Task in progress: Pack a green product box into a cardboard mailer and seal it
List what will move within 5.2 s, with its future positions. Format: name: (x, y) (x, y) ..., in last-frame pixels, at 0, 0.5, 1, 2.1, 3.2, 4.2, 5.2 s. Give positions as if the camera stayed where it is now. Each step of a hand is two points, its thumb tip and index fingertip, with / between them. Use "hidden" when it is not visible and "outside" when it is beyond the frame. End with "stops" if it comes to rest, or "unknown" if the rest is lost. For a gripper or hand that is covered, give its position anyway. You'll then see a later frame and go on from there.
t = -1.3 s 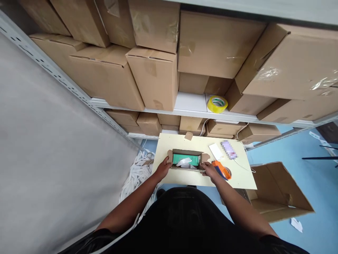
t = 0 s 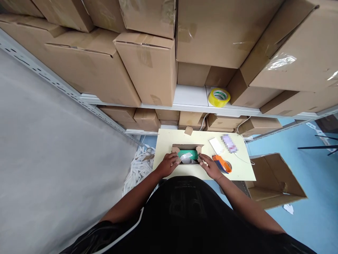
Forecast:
orange and blue tape dispenser: (222, 164) (222, 164) (222, 164) (222, 164) (206, 155) (191, 153) (190, 158)
left hand: (178, 163)/(180, 157) (178, 159)/(178, 156) (178, 155)/(179, 150) (181, 159)/(183, 157) (184, 154)/(186, 157) (167, 153)/(169, 154) (165, 155)/(166, 157)
right hand: (201, 163)/(198, 156) (198, 164)/(197, 159) (197, 156)/(200, 155) (202, 158)/(202, 154) (211, 159)/(211, 155) (191, 152)/(195, 150) (192, 159)/(195, 155)

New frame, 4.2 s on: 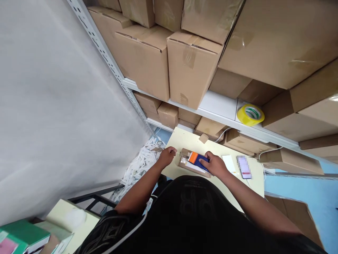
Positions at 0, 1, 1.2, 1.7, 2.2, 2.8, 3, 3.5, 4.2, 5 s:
orange and blue tape dispenser: (199, 161) (196, 165) (196, 165) (195, 163) (192, 158) (195, 157) (214, 163) (222, 169) (218, 177) (222, 174)
left hand: (176, 152)/(177, 153) (174, 153)/(174, 156) (178, 153)/(177, 156) (177, 150)/(174, 152) (178, 151)/(177, 153) (185, 160)/(189, 150) (185, 160)/(188, 149) (186, 160)/(188, 149) (185, 158)/(188, 148) (183, 154)/(182, 153)
right hand: (200, 160)/(205, 160) (199, 167)/(203, 165) (198, 166)/(202, 164) (197, 165)/(202, 164) (195, 158)/(200, 158) (197, 157)/(202, 156) (214, 163)/(219, 164) (220, 168)/(225, 169) (221, 178)/(222, 179) (206, 164)/(203, 168)

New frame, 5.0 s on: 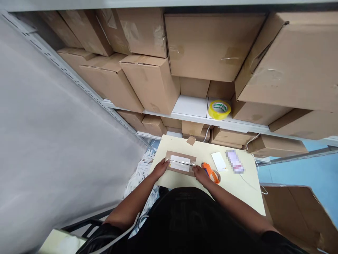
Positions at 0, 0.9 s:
left hand: (169, 160)/(170, 159) (159, 173)/(161, 165)
right hand: (194, 166)/(193, 171) (204, 180)/(208, 176)

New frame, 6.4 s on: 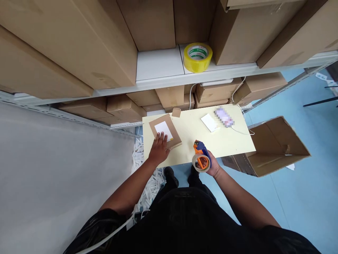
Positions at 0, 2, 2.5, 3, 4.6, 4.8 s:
small cardboard mailer box: (165, 132) (169, 139) (176, 135) (168, 129) (169, 142) (168, 146)
orange and blue tape dispenser: (201, 157) (207, 144) (193, 146) hidden (207, 143) (207, 143)
left hand: (170, 148)/(167, 136) (178, 151)/(179, 138) (180, 157)/(180, 140) (177, 145)/(175, 132) (160, 137)/(156, 128) (158, 143)/(157, 137)
right hand: (203, 149)/(198, 153) (211, 142)/(206, 142) (197, 142)/(190, 143) unknown

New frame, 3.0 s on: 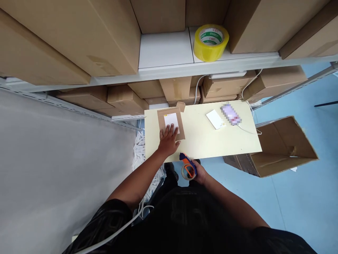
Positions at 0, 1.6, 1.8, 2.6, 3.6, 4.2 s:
small cardboard mailer box: (171, 124) (172, 138) (170, 142) (169, 137) (171, 137) (168, 134)
left hand: (180, 141)/(178, 128) (162, 132)/(158, 123) (160, 139)/(159, 132) (157, 142)/(156, 142) (154, 141)/(155, 139) (201, 129)/(201, 129)

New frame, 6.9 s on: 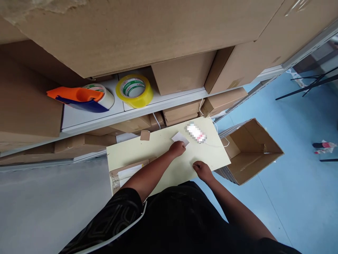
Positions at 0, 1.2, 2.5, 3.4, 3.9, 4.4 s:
white label sheet: (180, 138) (144, 138) (126, 181) (118, 193) (100, 198) (111, 193)
left hand: (184, 148)/(184, 149) (144, 139)/(144, 144) (89, 227)/(94, 218) (71, 216)/(89, 206) (74, 225)/(94, 214) (92, 216)/(106, 214)
right hand: (194, 165)/(193, 167) (174, 144)/(178, 132) (107, 208)/(114, 197) (104, 204)/(117, 187) (89, 219)/(94, 216) (105, 209)/(108, 205)

